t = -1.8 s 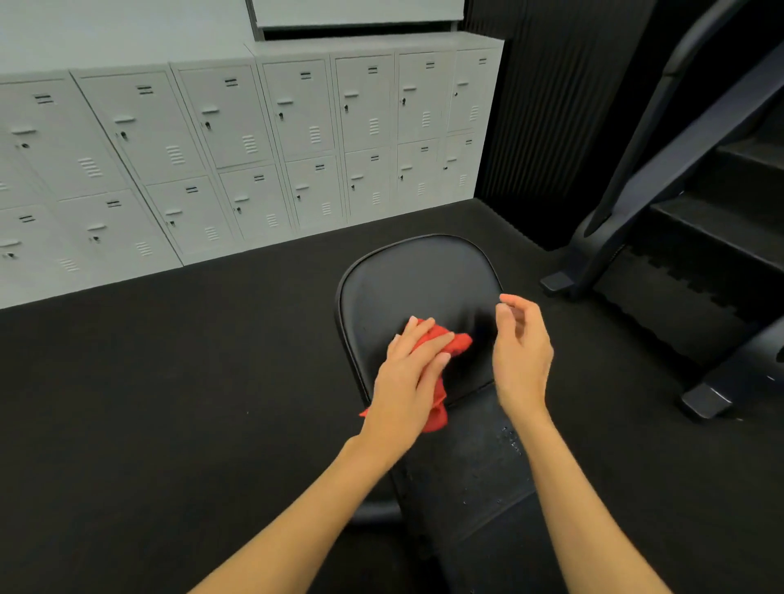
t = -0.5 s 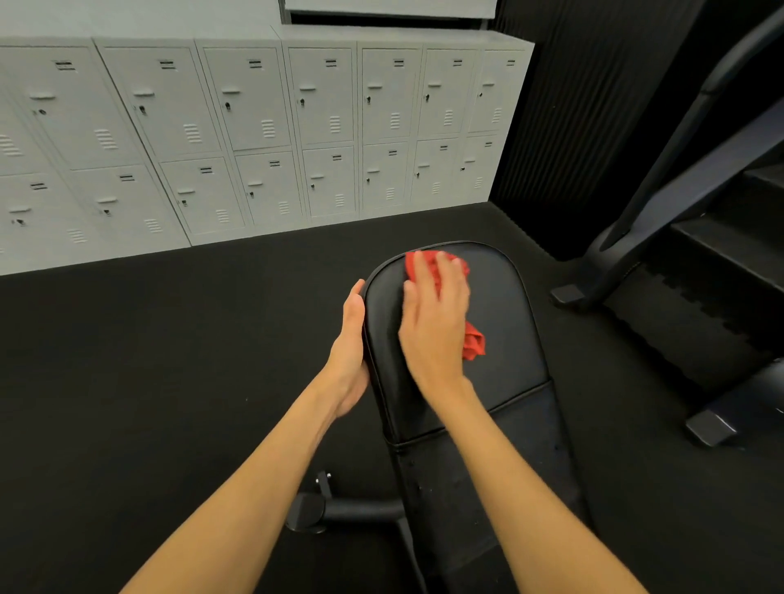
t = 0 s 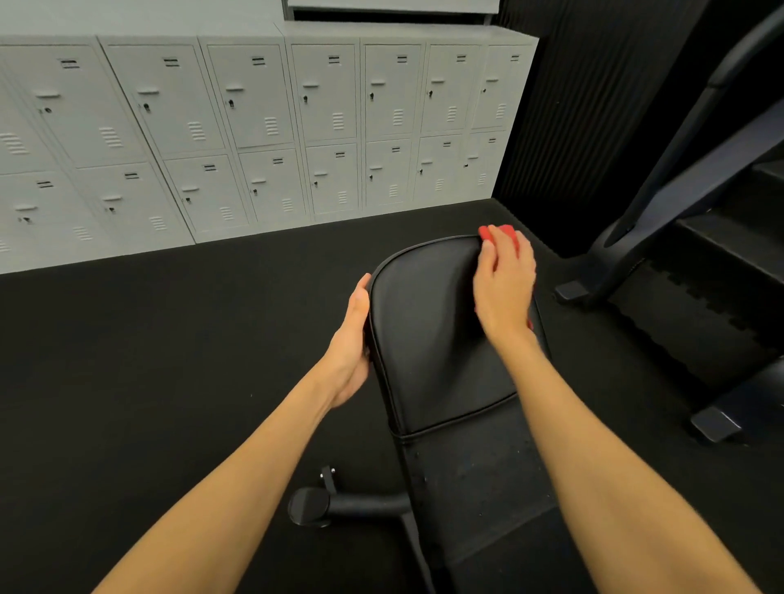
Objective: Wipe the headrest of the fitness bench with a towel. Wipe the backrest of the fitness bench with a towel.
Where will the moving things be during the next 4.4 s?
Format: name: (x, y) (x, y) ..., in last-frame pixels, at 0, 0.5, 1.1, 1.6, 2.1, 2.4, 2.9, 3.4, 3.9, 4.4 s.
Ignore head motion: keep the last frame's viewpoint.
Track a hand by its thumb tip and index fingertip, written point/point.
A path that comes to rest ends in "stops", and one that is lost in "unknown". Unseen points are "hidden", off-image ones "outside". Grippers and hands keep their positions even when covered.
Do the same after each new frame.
red towel: (500, 263) (422, 373) (438, 335) (495, 292) (419, 378) (401, 317) (409, 327) (488, 428) (564, 417) (558, 414)
left hand: (365, 290)/(375, 276) (357, 284)/(376, 277) (368, 290)/(378, 278) (366, 288)/(376, 276) (368, 290)/(379, 285) (366, 290)/(381, 282) (365, 291)/(387, 281) (432, 362)/(364, 332) (421, 366)/(362, 334) (422, 366)/(363, 334)
right hand: (491, 245)/(488, 228) (398, 387)/(382, 370) (407, 317)/(418, 280) (496, 267)/(514, 243) (388, 384)/(371, 354) (404, 313)/(384, 290) (386, 329)/(378, 302) (488, 411)/(470, 394) (574, 393)/(559, 372) (573, 372)/(554, 356)

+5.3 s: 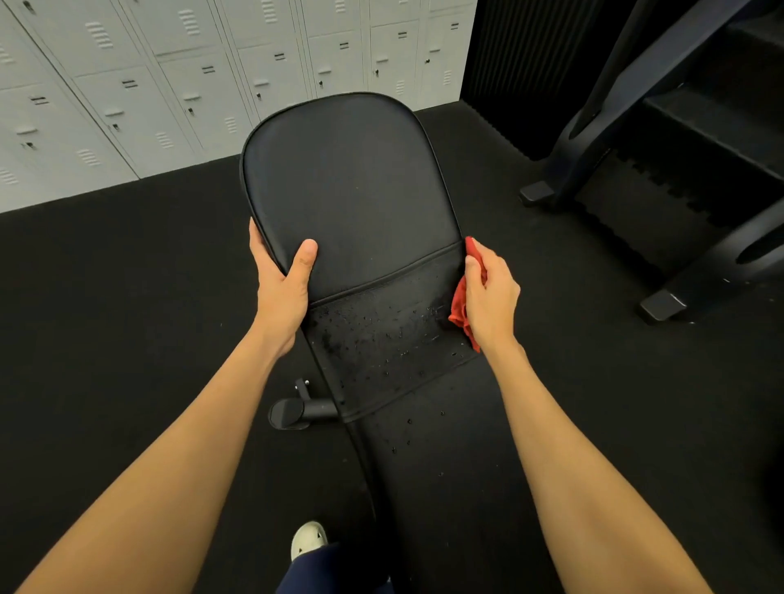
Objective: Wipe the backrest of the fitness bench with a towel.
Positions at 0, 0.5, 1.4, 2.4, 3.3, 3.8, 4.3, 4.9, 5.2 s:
red towel: (467, 295) (474, 338) (462, 301) (450, 287) (374, 269) (364, 245) (349, 198) (324, 173) (294, 232)
left hand: (312, 239)/(255, 219) (312, 241)/(256, 220) (313, 241)/(257, 218) (312, 242)/(256, 218) (258, 217)/(288, 221) (229, 212)/(249, 204) (242, 204)/(263, 191) (222, 206)/(251, 193) (198, 208)/(260, 200)
right hand: (476, 257)/(472, 237) (482, 314)/(476, 294) (474, 273)/(465, 262) (445, 266)/(450, 241) (345, 242)/(362, 210) (384, 206)/(383, 175) (328, 186)/(354, 151) (296, 159)/(304, 127) (265, 248)/(255, 239)

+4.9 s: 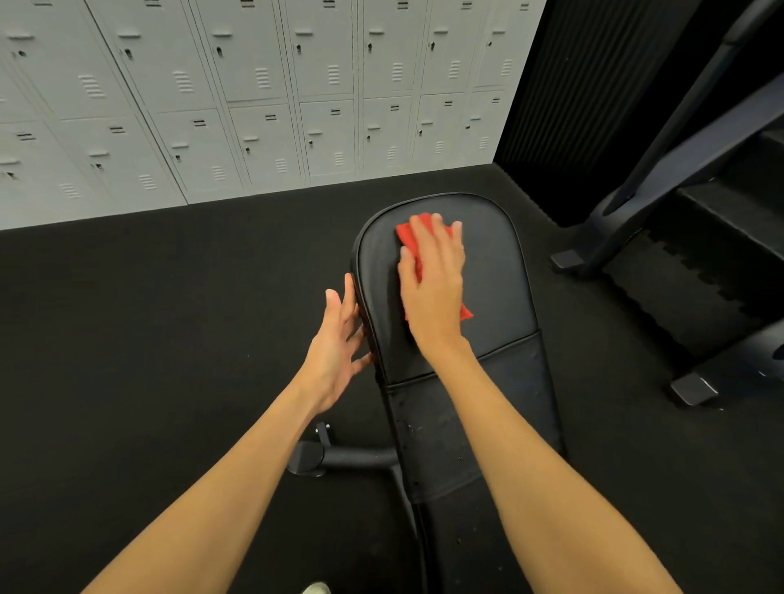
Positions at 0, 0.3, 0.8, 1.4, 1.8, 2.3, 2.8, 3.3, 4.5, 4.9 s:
red towel: (429, 265) (396, 315) (463, 370) (485, 427) (527, 362) (527, 391) (477, 389) (519, 352) (443, 414) (502, 363)
left hand: (336, 286)/(356, 272) (313, 285)/(361, 278) (369, 338)/(399, 338) (397, 360)/(358, 330) (400, 361)/(360, 330) (402, 365)/(365, 329) (395, 360)/(365, 328) (394, 359)/(361, 329) (367, 352)/(401, 360) (371, 350)/(392, 354)
right hand: (407, 251)/(416, 222) (367, 327)/(359, 317) (451, 351)/(441, 322) (481, 429)/(478, 395) (530, 345)/(526, 320) (528, 376)/(526, 347) (466, 380)/(450, 363) (516, 336)/(518, 326) (400, 382)/(397, 372) (510, 336)/(519, 309)

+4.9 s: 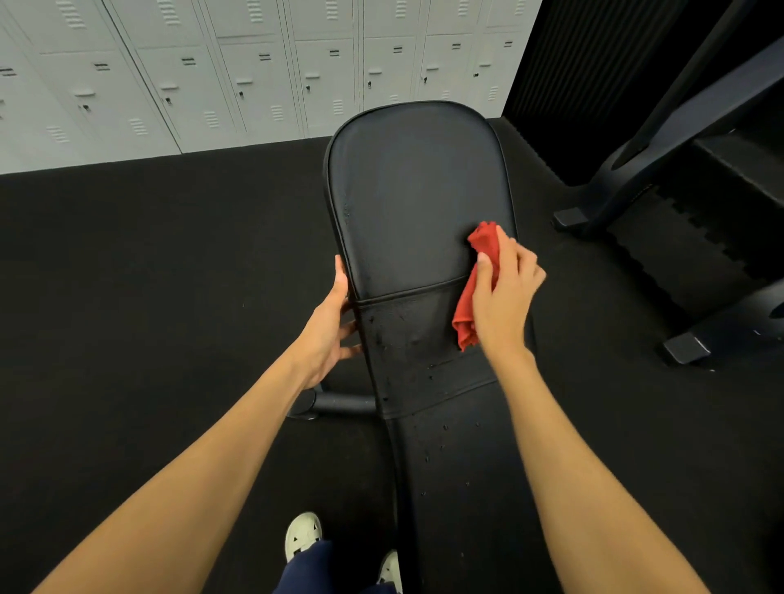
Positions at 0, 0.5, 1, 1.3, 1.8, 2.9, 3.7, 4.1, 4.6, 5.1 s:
red towel: (478, 284) (380, 309) (396, 260) (391, 267) (351, 175) (326, 267) (358, 185) (375, 229) (429, 268) (408, 335)
left hand: (342, 265)/(368, 276) (335, 270)/(375, 286) (333, 269)/(365, 268) (335, 270)/(367, 275) (332, 271)/(347, 259) (332, 277)/(362, 274) (345, 273)/(349, 256) (330, 274)/(351, 261) (359, 287)/(350, 267) (362, 286)/(355, 270)
right hand: (487, 255)/(499, 229) (365, 313)/(344, 286) (381, 275)/(356, 244) (389, 278)/(348, 280) (332, 182)/(319, 179) (318, 269)/(306, 261) (298, 199)/(308, 191) (324, 245)/(325, 234) (429, 267)/(430, 246) (373, 336)/(372, 313)

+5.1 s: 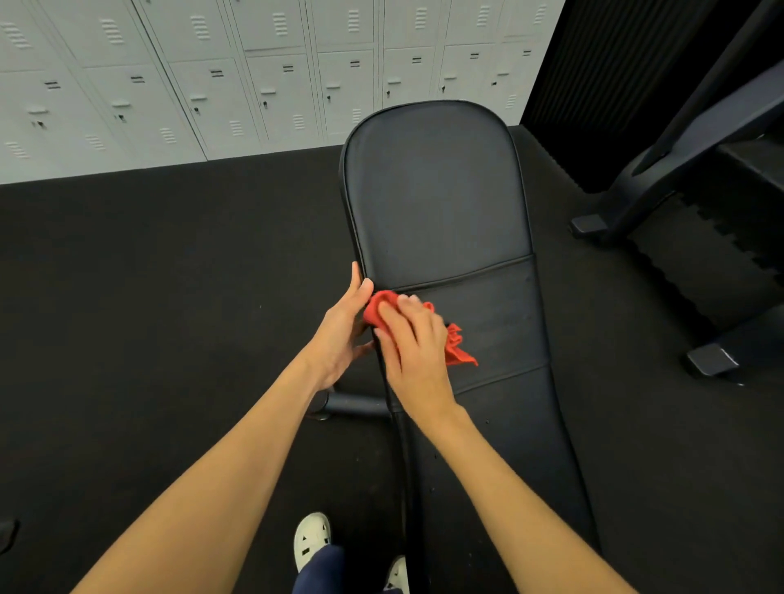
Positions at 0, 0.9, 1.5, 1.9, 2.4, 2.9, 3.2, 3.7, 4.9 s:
red towel: (419, 328) (426, 363) (424, 346) (457, 316) (426, 336) (498, 298) (414, 298) (420, 267) (389, 168)
left hand: (375, 279)/(369, 265) (373, 283)/(359, 264) (374, 283)/(359, 261) (375, 283)/(357, 261) (374, 279)/(360, 262) (372, 281)/(356, 262) (373, 277)/(396, 280) (365, 276)/(380, 271) (369, 273)/(360, 260)
right hand: (384, 328)/(383, 306) (407, 388)/(371, 376) (411, 370)/(377, 347) (479, 327)/(448, 297) (407, 366)/(379, 331) (467, 281)/(471, 256) (397, 318)/(361, 288) (386, 263)/(380, 231) (364, 143)/(356, 137)

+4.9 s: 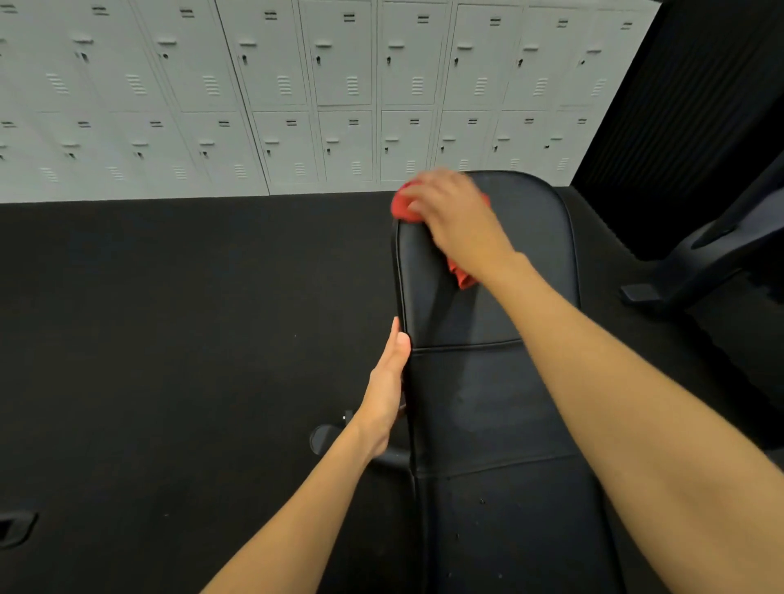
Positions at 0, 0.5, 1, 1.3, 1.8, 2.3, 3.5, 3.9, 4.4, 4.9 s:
red towel: (441, 229) (577, 335) (469, 391) (554, 381) (451, 406) (588, 390) (425, 370) (557, 359) (443, 417) (541, 396)
left hand: (409, 329)/(401, 313) (408, 331)/(407, 324) (405, 332)/(421, 331) (407, 332)/(410, 321) (409, 334)/(434, 340) (410, 334)/(412, 323) (401, 379)/(398, 371) (402, 337)/(415, 339) (406, 341)/(450, 366) (428, 352)/(395, 327)
right hand: (420, 204)/(413, 198) (601, 289)/(590, 286) (436, 411)/(429, 377) (540, 371)/(545, 343) (452, 419)/(440, 383) (619, 372)/(617, 353) (388, 379)/(391, 351) (569, 350)/(583, 325) (436, 424)/(433, 382) (534, 392)/(557, 362)

